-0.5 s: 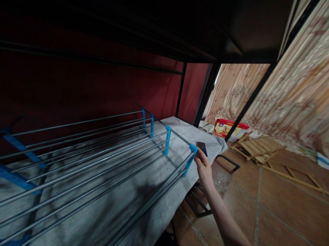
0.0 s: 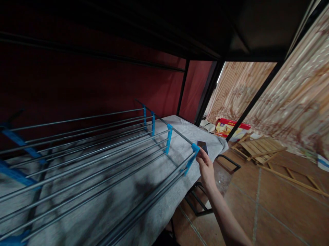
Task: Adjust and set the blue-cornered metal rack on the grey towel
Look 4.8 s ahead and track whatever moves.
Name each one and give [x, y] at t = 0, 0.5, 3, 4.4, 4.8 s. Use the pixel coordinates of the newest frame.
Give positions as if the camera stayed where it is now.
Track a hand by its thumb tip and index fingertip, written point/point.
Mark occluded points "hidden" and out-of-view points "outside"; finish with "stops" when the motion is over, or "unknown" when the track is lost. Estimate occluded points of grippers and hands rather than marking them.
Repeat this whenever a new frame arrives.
metal rack with blue corners: [108, 164] [104, 180] [99, 182] [98, 185] [97, 186]
grey metal rod: hidden hidden [117, 227] [131, 216] [130, 216]
right hand: [198, 158]/[197, 148] [191, 170]/[198, 155] [143, 206]/[134, 202] [121, 227]/[98, 235] [115, 234]/[100, 233]

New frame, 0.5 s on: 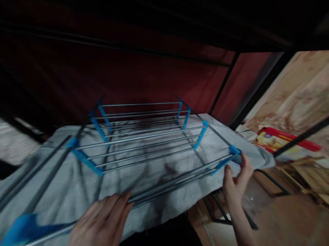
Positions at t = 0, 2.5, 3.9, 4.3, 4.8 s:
grey metal rod: hidden [158, 185] [169, 182] stops
right hand: [225, 167]/[237, 155] [178, 179]/[172, 173] [161, 187]/[147, 184] [157, 189]/[148, 184] [154, 190]/[148, 184]

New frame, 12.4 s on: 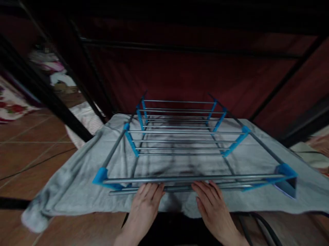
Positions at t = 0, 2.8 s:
metal rack with blue corners: [185, 143] [170, 143]
left hand: [159, 194]/[164, 186] [94, 179]/[113, 181]
right hand: [199, 202]/[191, 189] [130, 194]/[128, 189]

